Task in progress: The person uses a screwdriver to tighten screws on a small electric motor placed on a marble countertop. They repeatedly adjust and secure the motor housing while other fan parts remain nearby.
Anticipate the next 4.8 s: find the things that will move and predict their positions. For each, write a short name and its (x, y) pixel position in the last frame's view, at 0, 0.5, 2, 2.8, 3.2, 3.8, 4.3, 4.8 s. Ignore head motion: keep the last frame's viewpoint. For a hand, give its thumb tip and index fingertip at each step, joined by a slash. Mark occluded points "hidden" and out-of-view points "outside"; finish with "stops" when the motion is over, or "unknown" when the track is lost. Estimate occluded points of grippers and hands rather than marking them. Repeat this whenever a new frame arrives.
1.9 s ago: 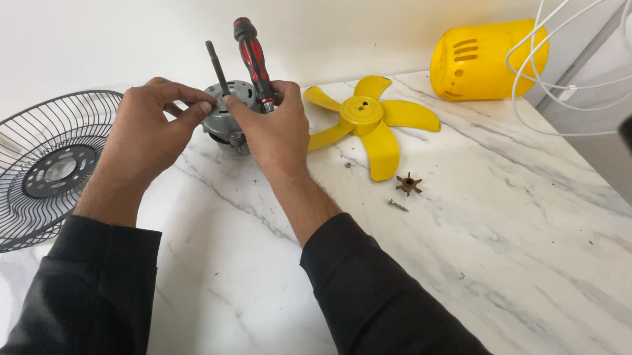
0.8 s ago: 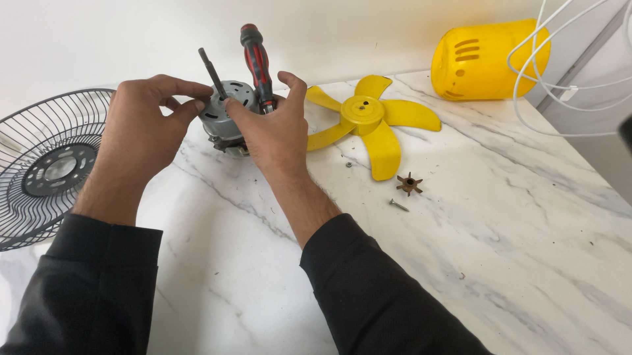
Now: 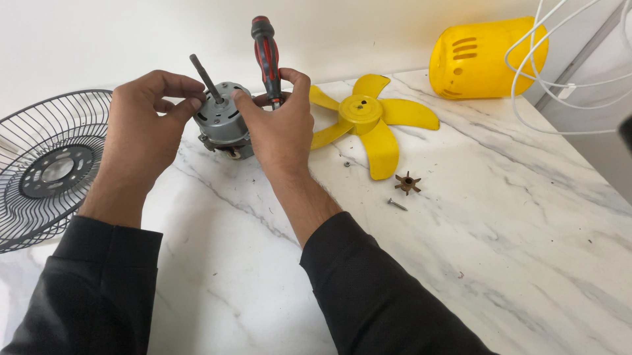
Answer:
red and black screwdriver: (273, 86) (277, 48) (226, 21) (220, 4) (213, 5) (195, 11) (182, 8) (187, 13)
left hand: (197, 105)/(201, 92) (202, 115)/(199, 96) (209, 120)/(212, 111) (207, 123)/(209, 109) (207, 121)/(211, 110) (207, 116)/(211, 110) (211, 116)/(210, 113) (215, 118)/(210, 117)
right hand: (234, 94)/(278, 75) (262, 45)/(273, 49) (208, 20)/(232, 6) (202, 5)/outside (192, 9)/outside (175, 19)/outside (172, 17)/outside (160, 18)/(198, 13)

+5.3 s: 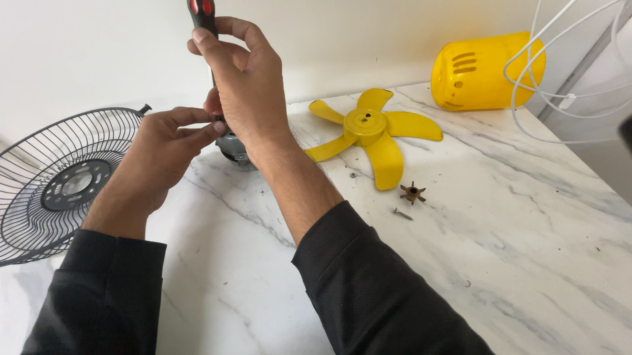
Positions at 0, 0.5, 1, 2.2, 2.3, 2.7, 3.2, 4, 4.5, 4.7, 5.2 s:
red and black screwdriver: (207, 32) (208, 35) (201, 32) (199, 32) (200, 30) (210, 36) (207, 36) (286, 87) (278, 102) (286, 102) (288, 101)
gray electric fan motor: (234, 141) (233, 142) (234, 143) (233, 143) (233, 143) (234, 144) (234, 144) (248, 135) stops
right hand: (196, 34)/(208, 29) (188, 40)/(209, 23) (183, 41)/(208, 29) (188, 39)/(198, 31) (193, 35)/(196, 25) (184, 40)/(216, 35) (178, 36)/(194, 27) (271, 89)/(280, 96) (252, 107)/(266, 115) (255, 106)/(274, 112) (257, 103)/(279, 108)

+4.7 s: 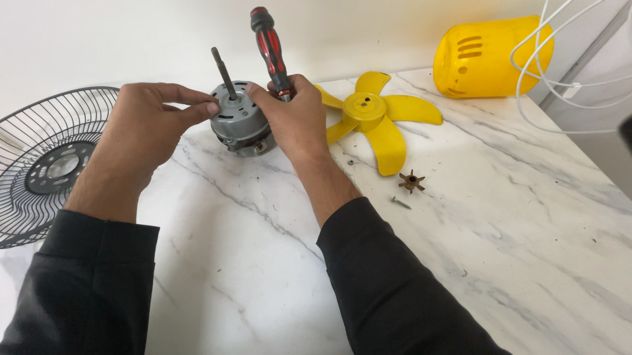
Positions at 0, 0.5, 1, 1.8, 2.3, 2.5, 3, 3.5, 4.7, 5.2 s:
red and black screwdriver: (282, 84) (284, 83) (269, 47) (217, 12) (222, 21) (223, 22) (228, 16) (223, 17) (216, 21) (230, 21)
left hand: (215, 111)/(209, 108) (218, 108)/(209, 106) (211, 110)/(216, 103) (229, 122)/(226, 124) (226, 121)/(232, 116) (230, 120)/(221, 120) (162, 75)/(168, 72) (196, 101)/(208, 94) (224, 123)/(220, 117) (217, 118)/(213, 109)
right hand: (249, 87)/(269, 94) (251, 84)/(275, 91) (251, 50)/(272, 39) (198, 17)/(207, 10) (203, 26)/(213, 19) (203, 29)/(213, 18) (208, 22)/(222, 10) (201, 21)/(216, 13) (195, 29)/(208, 16) (208, 23)/(220, 18)

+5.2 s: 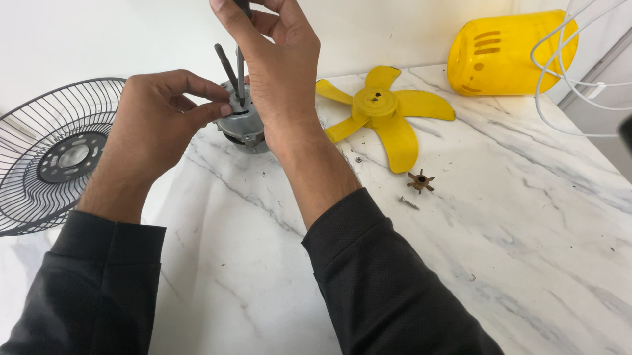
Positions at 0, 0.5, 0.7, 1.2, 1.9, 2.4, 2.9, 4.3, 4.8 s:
red and black screwdriver: (242, 8) (266, 13) (277, 32) (284, 61) (282, 68) (280, 70) (277, 72) stops
left hand: (226, 109)/(222, 100) (220, 107)/(218, 97) (221, 106)/(219, 100) (216, 112)/(215, 95) (217, 105)/(215, 96) (210, 113)/(201, 99) (219, 101)/(213, 95) (209, 108)/(199, 89) (210, 106)/(205, 101)
right hand: (219, 9)/(232, 4) (246, 8)/(259, 11) (263, 29)/(275, 43) (273, 59)/(281, 73) (272, 68)/(280, 81) (269, 71)/(281, 83) stops

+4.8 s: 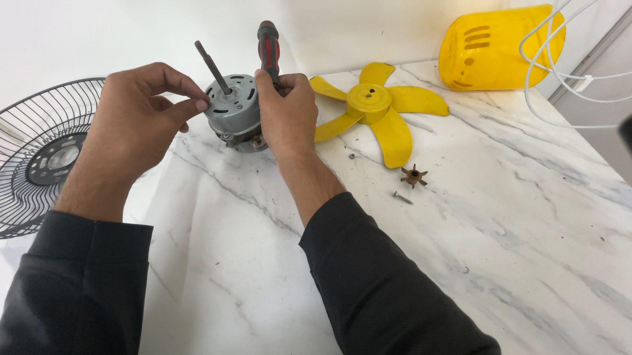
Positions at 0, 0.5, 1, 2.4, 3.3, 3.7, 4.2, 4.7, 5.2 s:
red and black screwdriver: (272, 76) (272, 75) (270, 74) (283, 50) (288, 31) (288, 30) (287, 30) (287, 29) (290, 19)
left hand: (203, 106)/(198, 102) (204, 107)/(196, 107) (198, 105)/(187, 101) (197, 90)/(189, 84) (247, 119)/(210, 84) (245, 133)/(210, 80) (250, 126)/(218, 91) (252, 124)/(215, 84) (247, 130)/(209, 92)
right hand: (258, 72)/(274, 84) (258, 71)/(273, 83) (257, 70)/(273, 84) (272, 47)/(281, 57) (274, 33)/(284, 34) (272, 26)/(282, 35) (272, 28)/(281, 35) (271, 27)/(281, 36) (276, 16)/(282, 25)

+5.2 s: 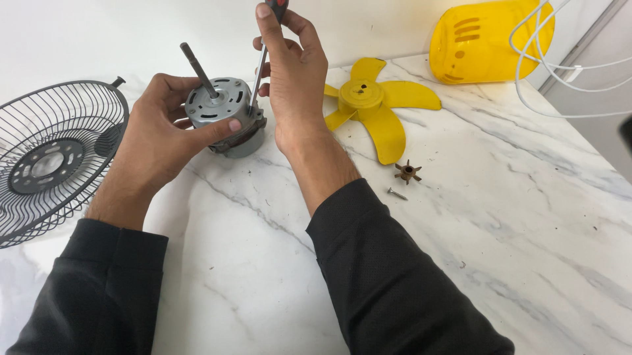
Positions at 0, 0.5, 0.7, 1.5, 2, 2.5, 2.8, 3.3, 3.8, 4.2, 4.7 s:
red and black screwdriver: (274, 14) outside outside outside outside outside outside outside outside outside outside
gray electric fan motor: (225, 115) (234, 127) (233, 128) (236, 127) (237, 127) (237, 128) (237, 129) (234, 127) stops
left hand: (234, 128)/(195, 90) (237, 143)/(215, 92) (239, 145)/(216, 92) (202, 94)/(223, 88) (206, 93)/(223, 83) (210, 90)/(230, 88) (212, 88)/(227, 91) (211, 93)/(220, 88) (210, 99)/(216, 97) (209, 100)/(209, 100) (208, 100)/(204, 101)
right hand: (258, 11)/(267, 21) outside outside outside outside (199, 2)/outside (195, 1)/outside (187, 9)/outside (189, 8)/outside (190, 8)/outside (195, 7)/(213, 1)

